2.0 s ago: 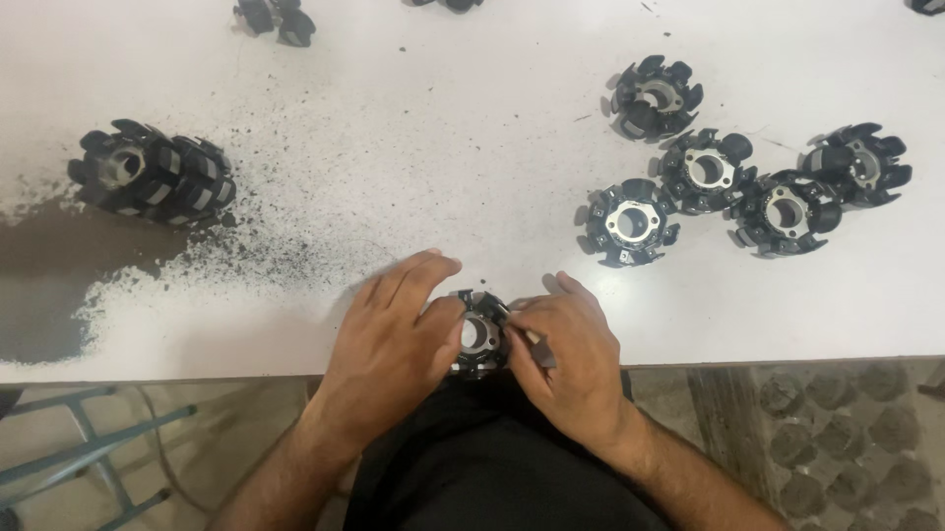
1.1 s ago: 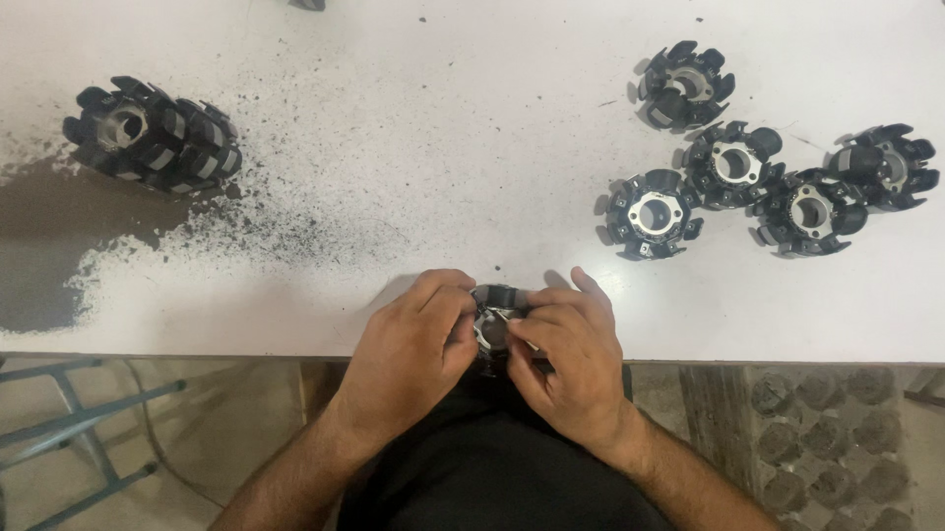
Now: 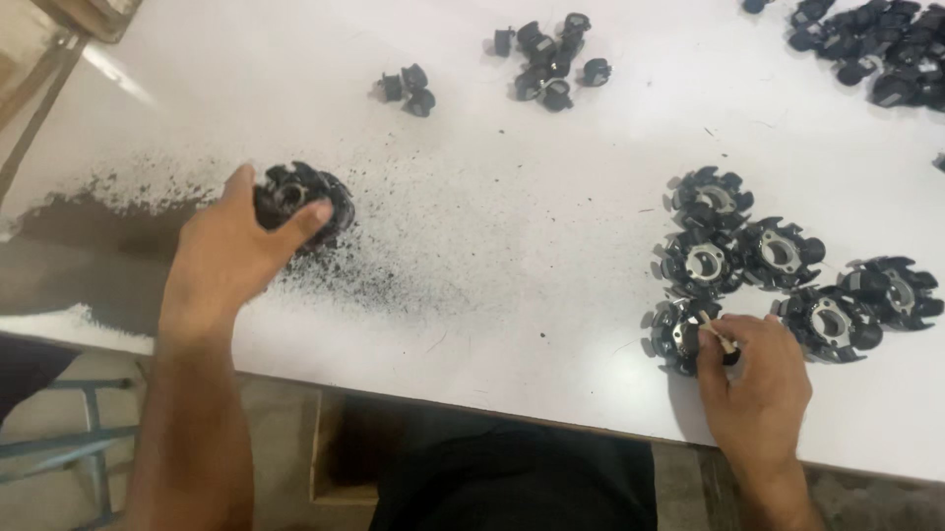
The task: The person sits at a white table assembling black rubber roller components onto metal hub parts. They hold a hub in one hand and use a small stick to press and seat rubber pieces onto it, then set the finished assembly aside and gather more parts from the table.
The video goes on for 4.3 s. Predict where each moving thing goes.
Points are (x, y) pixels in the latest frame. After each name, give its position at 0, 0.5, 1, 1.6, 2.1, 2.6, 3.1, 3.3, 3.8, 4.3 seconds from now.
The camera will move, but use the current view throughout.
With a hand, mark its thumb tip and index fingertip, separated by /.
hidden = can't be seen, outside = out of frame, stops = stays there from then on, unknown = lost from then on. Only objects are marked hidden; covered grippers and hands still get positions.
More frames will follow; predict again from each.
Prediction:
small blade tool with pale handle: (721, 336) (728, 351) (647, 394) (593, 402) (587, 394) (591, 397) (599, 395) (607, 383) (602, 384) (593, 406)
black lobed metal hub: (682, 335) (703, 330) (715, 334) stops
black lobed metal hub: (294, 199) (371, 239) (561, 369) (556, 374) (558, 372) (556, 372) (555, 376) (560, 376) (556, 382) (558, 385)
left hand: (328, 215)/(243, 181) (409, 282)/(361, 162) (572, 407)/(579, 365) (551, 383)/(552, 364) (564, 378)/(561, 363) (559, 372)/(556, 362) (544, 350)/(534, 340) (554, 382)/(541, 358) (551, 372)/(555, 350) (549, 373)/(551, 353)
right hand: (703, 336)/(718, 326) (722, 355)/(744, 354) (641, 406)/(663, 395) (579, 400)/(593, 386) (579, 394)/(589, 382) (581, 397)/(592, 387) (591, 396)/(600, 386) (599, 387)/(611, 379) (590, 382)/(602, 372) (577, 399)/(592, 390)

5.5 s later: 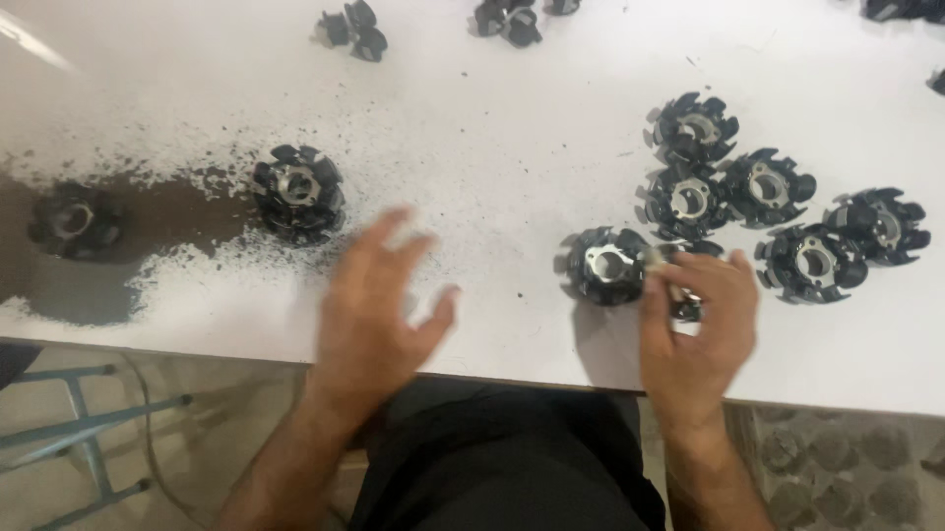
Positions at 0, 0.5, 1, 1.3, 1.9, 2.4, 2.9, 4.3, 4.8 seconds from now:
small blade tool with pale handle: (660, 270) (631, 329) (577, 345) (574, 342) (566, 361) (561, 365) (567, 362) (570, 344) (569, 342)
black lobed metal hub: (607, 265) (611, 185) stops
black lobed metal hub: (297, 186) (392, 251) (528, 338) (521, 342) (533, 338) (527, 338) (525, 337) (525, 342) (525, 347)
left hand: (455, 291)/(430, 242) (440, 288)/(379, 205) (543, 355)/(520, 337) (473, 362)/(463, 349) (529, 344)/(523, 327) (525, 353)/(524, 337) (526, 344)/(519, 338) (516, 339)/(507, 310) (514, 351)/(520, 332)
right hand: (647, 265)/(665, 261) (627, 337)/(644, 330) (564, 351)/(575, 337) (561, 345)/(571, 334) (555, 362)/(566, 349) (551, 364)/(561, 351) (552, 360)/(563, 348) (559, 342)/(572, 331) (557, 343)/(564, 334)

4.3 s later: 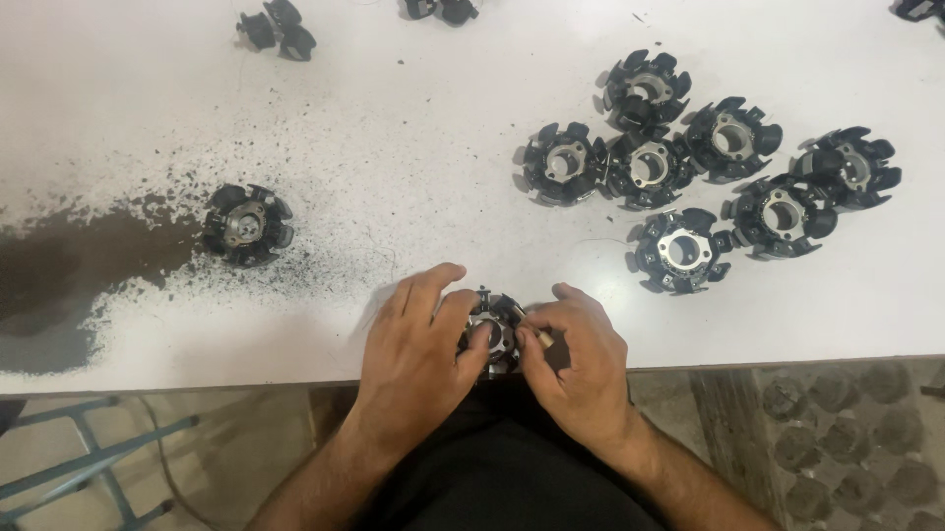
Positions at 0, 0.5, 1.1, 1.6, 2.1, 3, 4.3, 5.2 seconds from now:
small blade tool with pale handle: (536, 330) (536, 328) (524, 348) (513, 337) (605, 311) (501, 328) (501, 331) (511, 316)
black lobed metal hub: (490, 333) (491, 339) (497, 339) (498, 336) (593, 236) stops
black lobed metal hub: (245, 224) (245, 224) (245, 224) (245, 224) (254, 219) (461, 315) (468, 314) (459, 318)
left hand: (482, 332)/(468, 304) (481, 344)/(483, 325) (475, 338)/(471, 326) (476, 350)/(476, 329) (297, 224)/(192, 159) (471, 329)/(455, 306) (463, 314)/(455, 312) (441, 306)/(440, 288)
right hand: (526, 329)/(535, 317) (524, 330)/(529, 321) (513, 351)/(518, 336) (511, 349)/(510, 340) (603, 316)/(614, 308) (499, 335)/(500, 323) (494, 325)/(493, 321) (500, 317)/(503, 306)

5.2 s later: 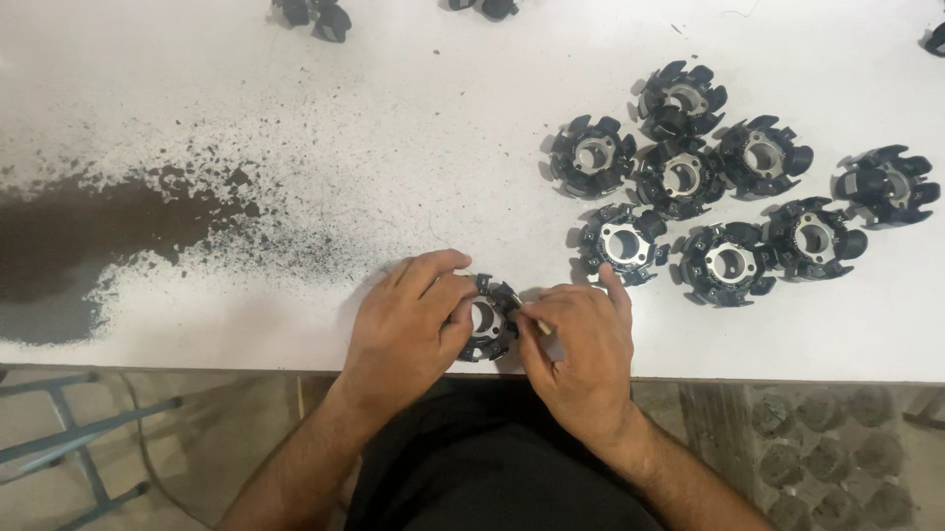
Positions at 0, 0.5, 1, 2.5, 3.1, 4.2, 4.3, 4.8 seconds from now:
small blade tool with pale handle: (534, 319) (523, 344) (516, 340) (624, 292) (625, 308) (552, 351) stops
black lobed metal hub: (483, 317) (495, 327) (494, 327) (704, 198) stops
black lobed metal hub: hidden hidden hidden (260, 147) (416, 277) (517, 328) stops
left hand: (466, 304)/(467, 285) (476, 314)/(475, 297) (465, 326)/(464, 311) (325, 188)/(199, 121) (450, 337)/(402, 208) (514, 347)/(514, 328) (522, 346)/(520, 326) (514, 333)/(508, 328)
right hand: (522, 319)/(528, 309) (513, 343)/(520, 332) (506, 342)/(515, 334) (622, 304)/(637, 293) (624, 320)/(641, 306) (540, 353)/(551, 337) stops

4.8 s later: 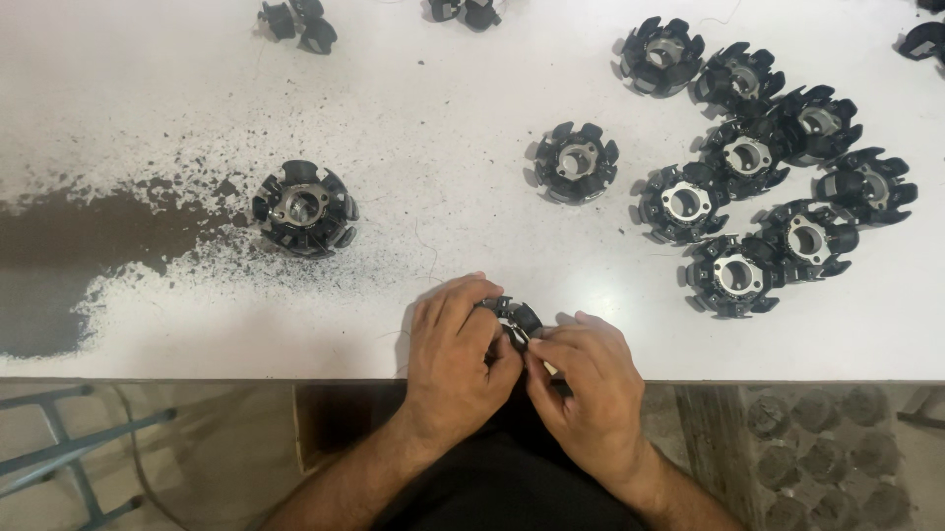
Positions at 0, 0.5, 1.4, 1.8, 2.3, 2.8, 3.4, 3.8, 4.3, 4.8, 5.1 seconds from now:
small blade tool with pale handle: (539, 354) (559, 350) (530, 354) (525, 352) (633, 295) (589, 344) (540, 366) (540, 357) (540, 355) (545, 349) (547, 348)
black lobed metal hub: (505, 333) (504, 338) (508, 342) (507, 342) (618, 247) stops
black lobed metal hub: (301, 207) (301, 207) (301, 207) (301, 207) (301, 207) (501, 346) (500, 338) (504, 334) (505, 332) (501, 335) (505, 340)
left hand: (502, 338)/(496, 333) (505, 337)/(491, 297) (489, 334)/(486, 317) (481, 346)/(475, 334) (364, 227)/(257, 146) (518, 403)/(524, 281) (497, 347)/(497, 329) (508, 342)/(502, 333) (505, 339)/(500, 330) (503, 336)/(493, 310) (494, 336)/(491, 309)
right hand: (528, 355)/(538, 345) (543, 350)/(555, 338) (519, 357)/(527, 342) (516, 359)/(524, 347) (623, 300)/(637, 291) (579, 353)/(595, 342) (528, 363)/(535, 352) (530, 358)/(536, 343) (533, 355)/(534, 349) (536, 348)/(546, 335) (534, 351)/(544, 335)

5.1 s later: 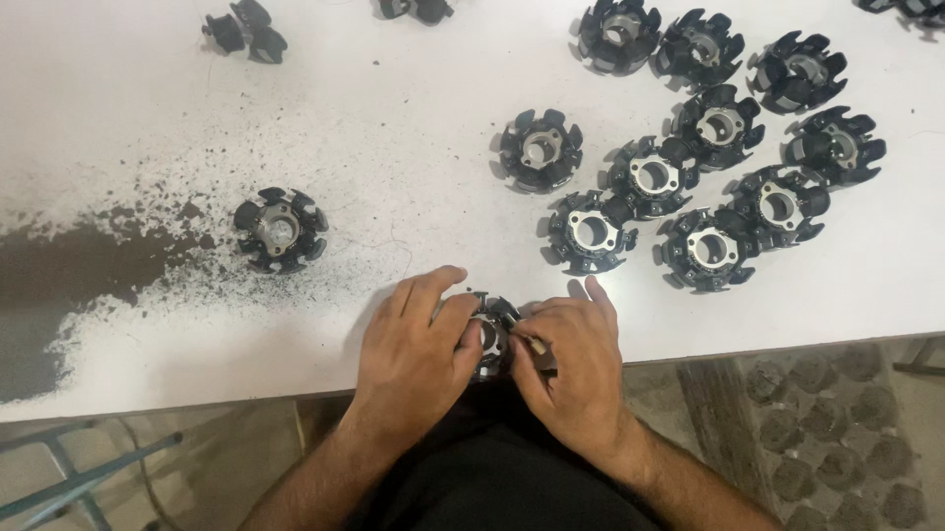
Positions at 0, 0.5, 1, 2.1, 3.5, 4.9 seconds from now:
small blade tool with pale handle: (529, 338) (526, 348) (520, 347) (509, 345) (539, 338) (510, 338)
black lobed metal hub: (484, 335) (486, 336) (489, 336) (490, 336) (573, 234) (573, 234)
black lobed metal hub: (279, 230) (279, 230) (279, 230) (279, 230) (463, 328) (465, 319)
left hand: (474, 331)/(469, 304) (471, 330)/(472, 306) (465, 337)/(460, 328) (467, 345)/(464, 329) (476, 348)/(466, 322) (473, 330)/(465, 311)
right hand: (517, 342)/(524, 325) (510, 348)/(515, 332) (507, 349)/(512, 334) (502, 352)/(507, 343) (537, 348)/(549, 335) (499, 335)/(500, 321)

